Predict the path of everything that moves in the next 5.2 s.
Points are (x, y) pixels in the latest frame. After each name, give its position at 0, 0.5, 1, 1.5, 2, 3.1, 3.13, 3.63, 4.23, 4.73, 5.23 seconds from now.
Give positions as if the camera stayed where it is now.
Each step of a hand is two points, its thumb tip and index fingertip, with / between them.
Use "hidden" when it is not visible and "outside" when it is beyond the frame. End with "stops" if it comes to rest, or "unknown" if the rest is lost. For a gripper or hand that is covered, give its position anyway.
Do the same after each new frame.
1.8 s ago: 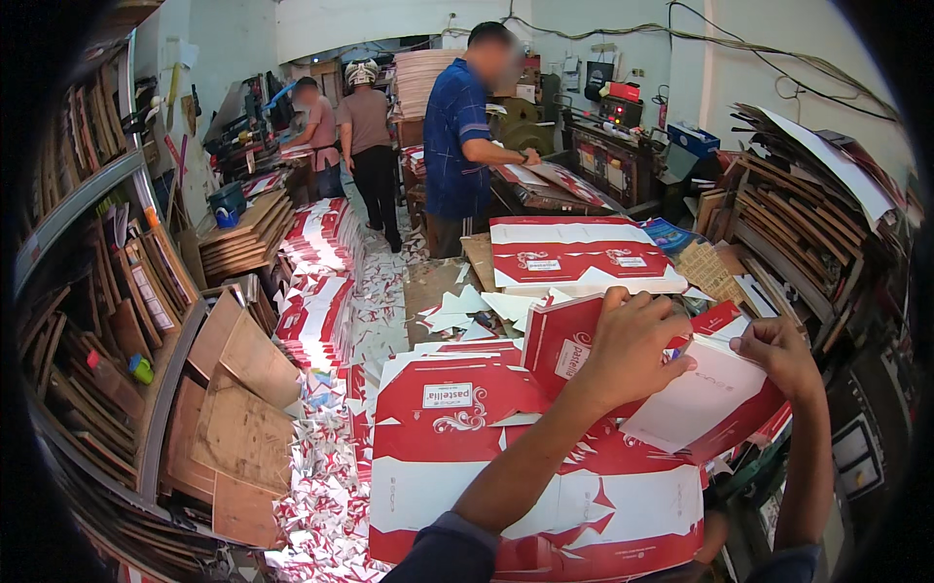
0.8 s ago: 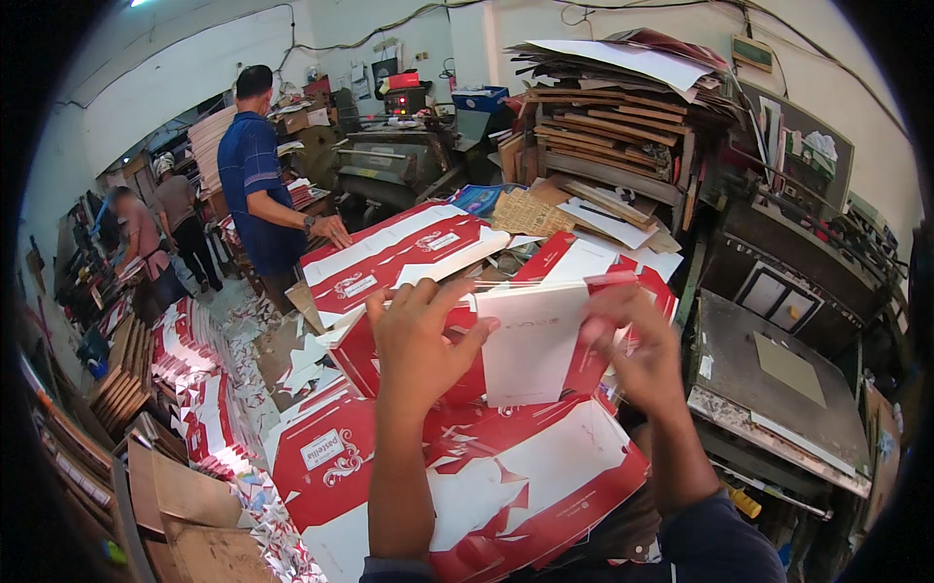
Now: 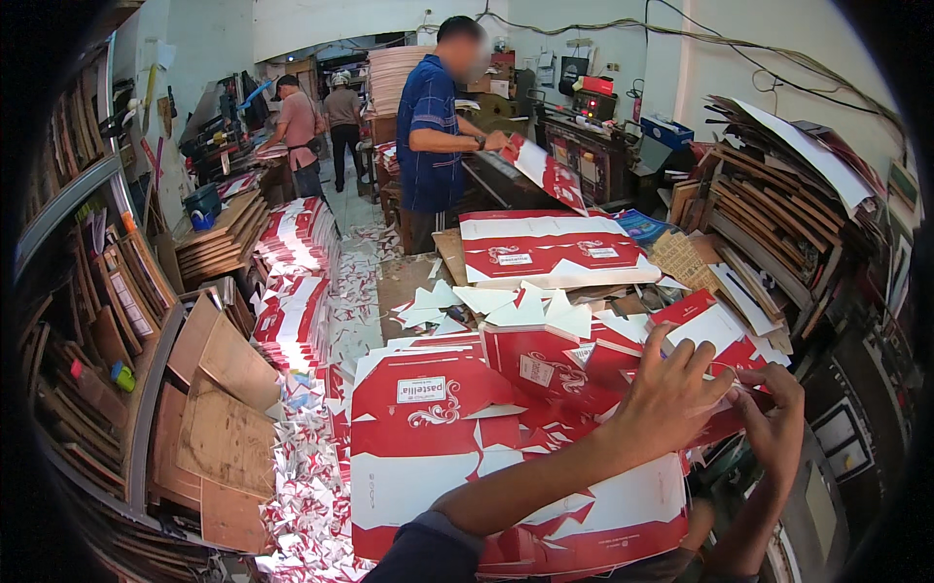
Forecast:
stack of red and white die-cut box blanks: (620, 382) (624, 383) (652, 381) (673, 377) (676, 380) (669, 378) (671, 378) (684, 365) (644, 348) (634, 347) (624, 355)
left hand: (720, 397)/(726, 371) (720, 403)/(733, 369) (713, 384)/(711, 358) (729, 385)/(726, 369) (728, 380)/(726, 368) (736, 383)/(735, 374) (736, 382)/(736, 374) (744, 390)/(755, 349) (725, 369)/(719, 363) (730, 384)/(723, 378) (636, 270)/(628, 262)
right hand: (735, 397)/(747, 385) (797, 374)/(788, 376) (736, 399)/(746, 376) (741, 384)/(744, 374) (740, 371)/(744, 366) (745, 372)/(735, 365) (746, 372)/(734, 366) (744, 362)/(735, 351) (743, 368)/(736, 363) (743, 359)/(730, 365) (742, 356)/(734, 347)

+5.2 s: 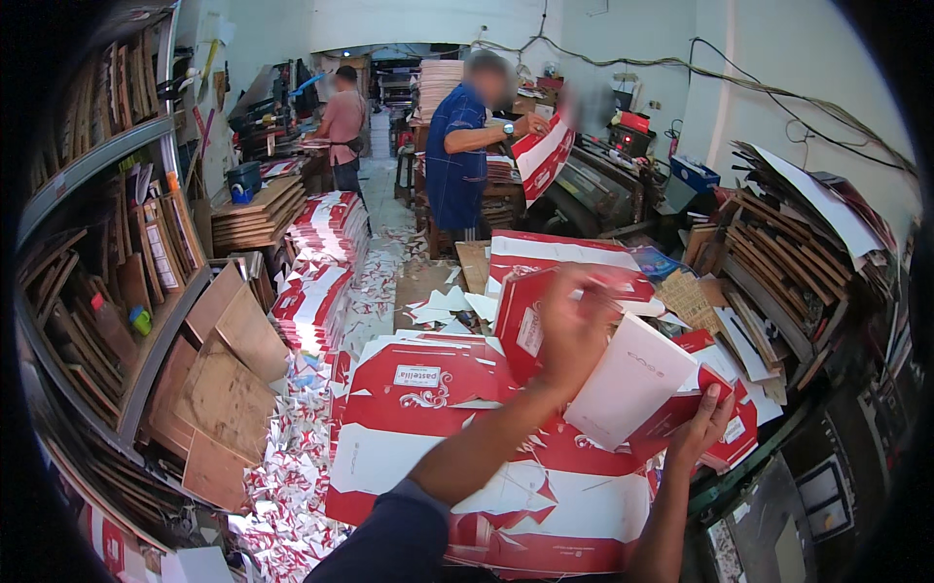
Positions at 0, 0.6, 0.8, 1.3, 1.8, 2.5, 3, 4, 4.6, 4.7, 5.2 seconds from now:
stack of red and white die-cut box blanks: (606, 372) (590, 363) (598, 369) (612, 368) (626, 372) (606, 379) (598, 376) (591, 365) (602, 370) (609, 380) (614, 377)
left hand: (612, 286)/(606, 279) (677, 371)/(674, 307) (670, 367)/(661, 327) (656, 371)/(643, 333) (658, 373)/(645, 336) (665, 385)/(657, 348) (667, 383)/(660, 346) (666, 368)/(652, 335) (661, 364)/(661, 311) (640, 351)/(633, 290) (560, 333)/(554, 302)
right hand: (718, 387)/(712, 379) (728, 375)/(718, 366) (726, 392)/(718, 386) (703, 409)/(700, 405) (714, 421)/(719, 413) (733, 385)/(729, 393) (745, 371)/(734, 384) (720, 463)/(722, 460) (690, 423)/(709, 407) (704, 430)/(720, 416) (694, 426)/(705, 408)

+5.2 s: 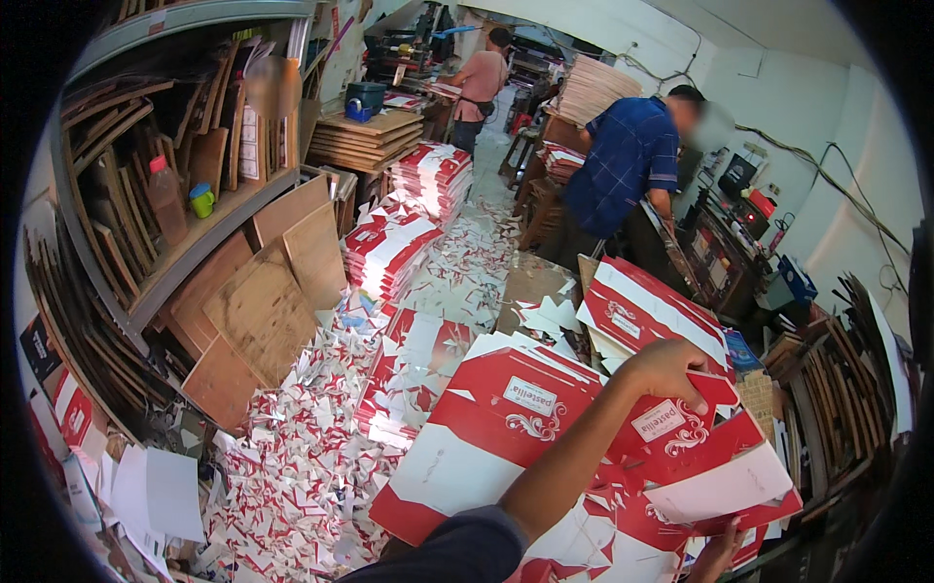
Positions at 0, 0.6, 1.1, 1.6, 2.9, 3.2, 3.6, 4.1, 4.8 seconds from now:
stack of red and white die-cut box blanks: (700, 459) (705, 441) (722, 458) (704, 441) (703, 455) (701, 445) (684, 444) (693, 456) (690, 453)
left hand: (695, 410)/(695, 376) (702, 388)/(713, 317) (741, 466)/(756, 429) (744, 478)/(756, 440) (739, 488)/(755, 456) (747, 479)/(759, 448) (757, 474)/(767, 443) (741, 498)/(757, 464) (749, 489)/(765, 456)
right hand: (732, 523)/(743, 510) (714, 500)/(723, 486) (721, 511)/(718, 501) (717, 521)/(710, 515) (714, 543)/(701, 539) (722, 528)/(714, 535) (731, 520)/(723, 523) (717, 546)/(713, 537) (728, 533)/(722, 537)

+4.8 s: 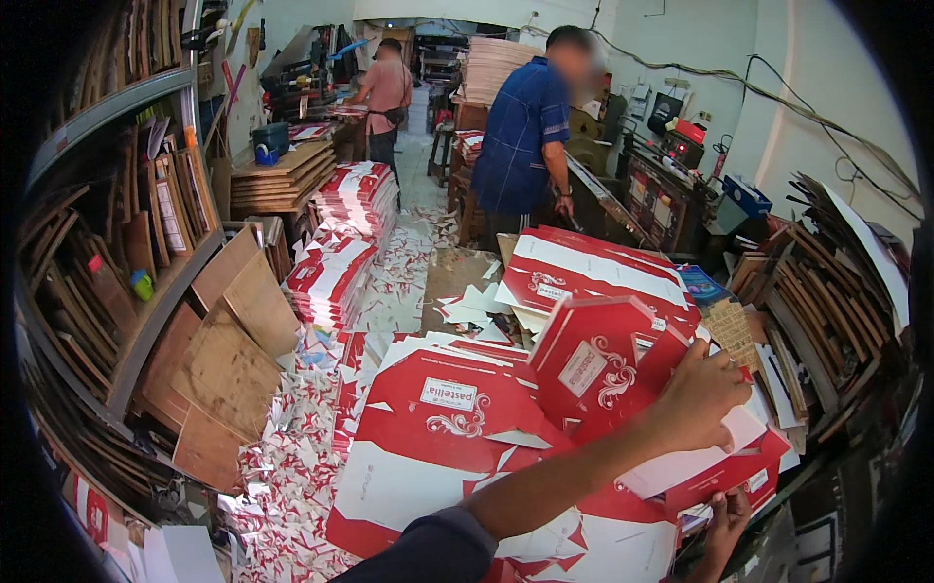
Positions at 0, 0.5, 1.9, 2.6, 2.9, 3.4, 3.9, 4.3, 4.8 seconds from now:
stack of red and white die-cut box blanks: (649, 415) (657, 418) (673, 419) (665, 419) (683, 418) (674, 420) (682, 425) (670, 414) (662, 408)
bunch of long thin cardboard trim strips: hidden hidden (877, 398) (247, 406) hidden hidden hidden hidden hidden
right hand: (722, 491)/(718, 495) (726, 497)/(724, 493) (864, 417)/(846, 426) (340, 460)/(329, 395) (648, 463)/(649, 447) (784, 427)/(767, 430) (770, 432)/(769, 435) (838, 412)/(827, 413) (775, 459)/(811, 425)

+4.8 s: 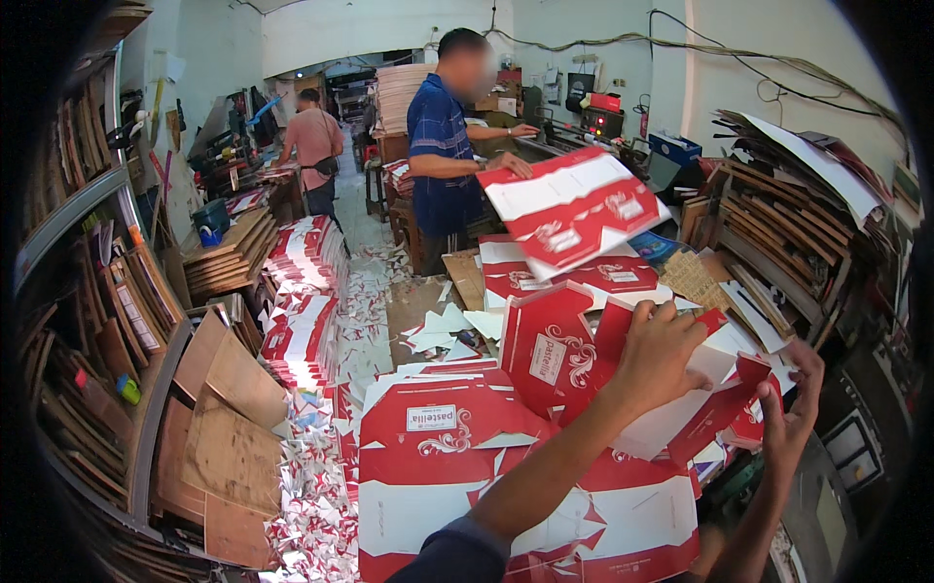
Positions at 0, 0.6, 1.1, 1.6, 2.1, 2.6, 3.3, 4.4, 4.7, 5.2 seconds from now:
stack of red and white die-cut box blanks: (628, 376) (630, 376) (625, 374) (623, 365) (604, 362) (616, 368) (700, 321) (645, 289) (644, 293) (612, 363)
left hand: (709, 383)/(699, 340) (647, 368)/(658, 307) (538, 326)/(522, 283) (515, 318)/(513, 297) (511, 319)/(510, 297) (510, 323)/(509, 298) (561, 356)/(564, 328) (586, 332)/(581, 313) (497, 290)/(487, 268) (525, 372)/(530, 348)
right hand: (756, 389)/(784, 346) (682, 433)/(696, 416) (679, 435)/(699, 416) (691, 442)/(689, 436) (733, 442)/(725, 441) (668, 470)/(694, 440) (807, 330)/(813, 314) (694, 408)/(696, 386) (723, 389)/(723, 373) (701, 416)/(707, 400)

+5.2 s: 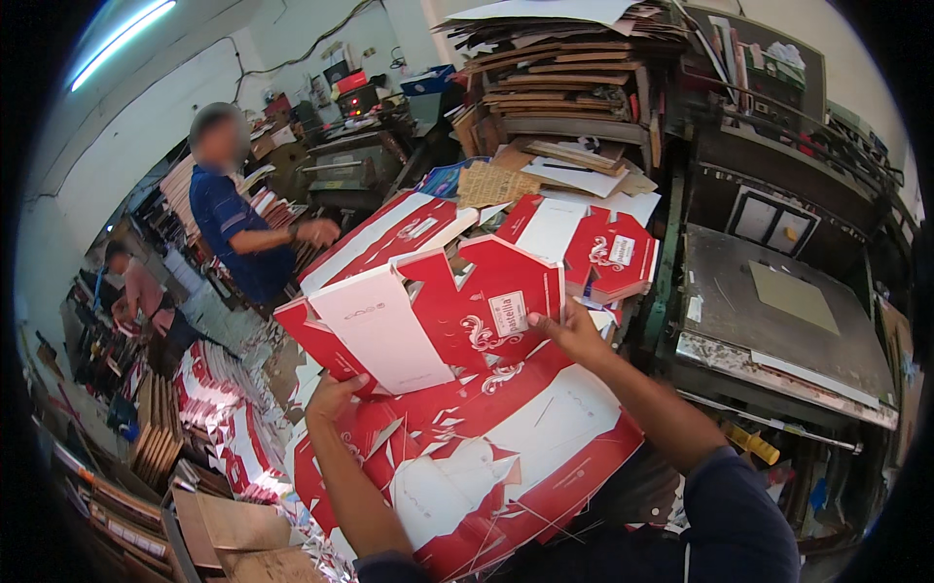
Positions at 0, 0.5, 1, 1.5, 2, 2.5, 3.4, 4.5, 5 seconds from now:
stack of red and white die-cut box blanks: (420, 321) (547, 168) (558, 254) (567, 248) stops
left hand: (366, 374)/(361, 351) (468, 179)/(453, 165) (483, 296)/(457, 246) (494, 279)/(486, 244) (491, 278)/(482, 252) (558, 272)/(565, 266) (568, 276)/(571, 271) (571, 273)/(571, 267) (571, 268)/(567, 259)
right hand: (532, 311)/(534, 291) (652, 170)/(645, 171) (669, 265)/(662, 232) (669, 248)/(657, 228) (661, 253)/(650, 233) (653, 243)/(645, 238) (660, 237)/(654, 236) stops

